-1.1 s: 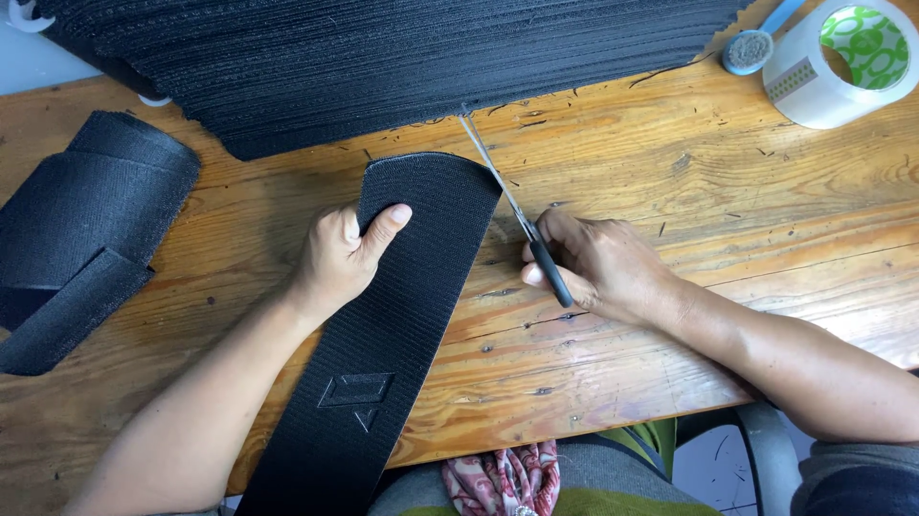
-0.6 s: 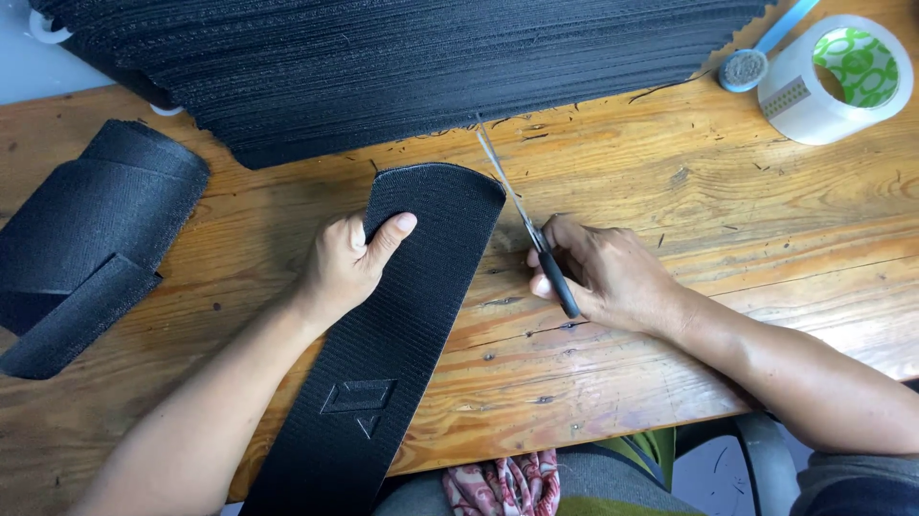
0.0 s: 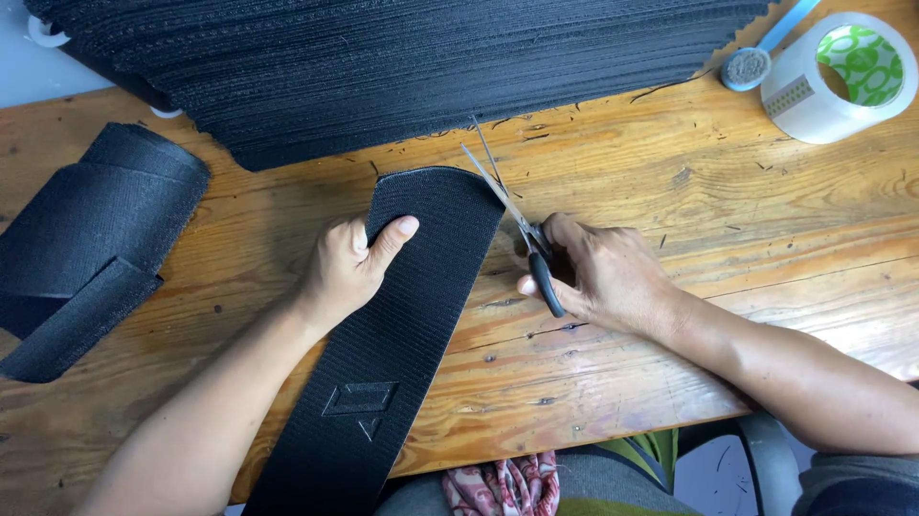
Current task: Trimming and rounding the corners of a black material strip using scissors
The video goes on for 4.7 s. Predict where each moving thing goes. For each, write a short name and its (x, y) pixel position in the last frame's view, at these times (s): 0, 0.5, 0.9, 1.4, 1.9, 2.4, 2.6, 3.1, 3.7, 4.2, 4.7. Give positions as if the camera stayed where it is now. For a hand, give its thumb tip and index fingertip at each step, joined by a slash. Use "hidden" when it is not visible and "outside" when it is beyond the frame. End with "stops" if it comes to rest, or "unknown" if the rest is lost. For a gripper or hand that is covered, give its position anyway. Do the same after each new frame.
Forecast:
black-handled scissors: (526, 229) (529, 228) (528, 231) (527, 229) (525, 230) (537, 222) (541, 222) (548, 217) (544, 216) (547, 217) (536, 214)
left hand: (404, 223)/(387, 250) (405, 223)/(382, 253) (406, 216)/(384, 250) (405, 219)/(386, 251) (403, 218)/(389, 244) (404, 216)/(387, 245) (404, 213)/(387, 243) (402, 211)/(360, 258) (401, 210)/(374, 249) (399, 213)/(371, 249) (394, 202)/(358, 247)
right hand: (524, 279)/(551, 253) (525, 278)/(548, 257) (526, 282)/(546, 263) (526, 279)/(546, 264) (524, 284)/(551, 256) (539, 266)/(538, 261) (549, 262)/(540, 261) (560, 263)/(547, 264) (550, 256)/(555, 266) (553, 251)/(559, 269) (541, 247)/(548, 267)

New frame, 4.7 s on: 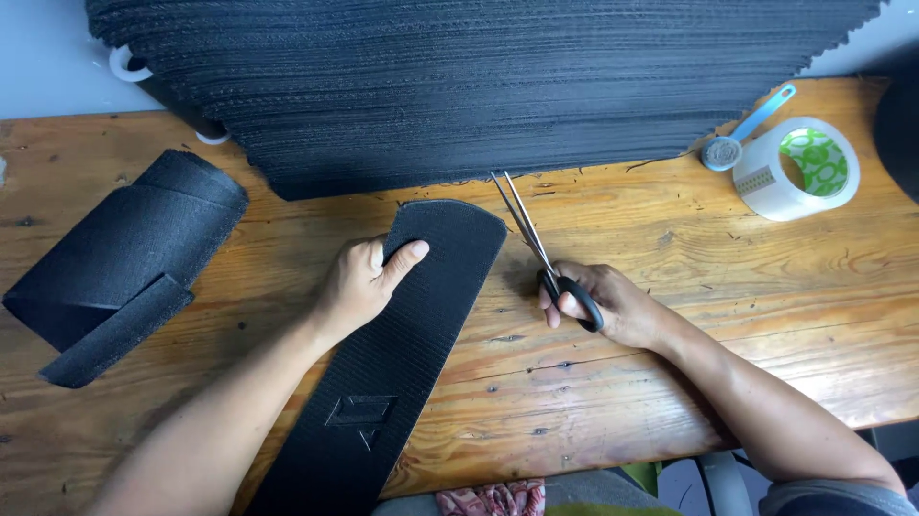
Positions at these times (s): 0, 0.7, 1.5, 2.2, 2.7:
right hand: (550, 294)/(551, 309) (535, 305)/(541, 311) (531, 301)/(539, 305) (531, 306)/(539, 310) (536, 310)/(535, 308)

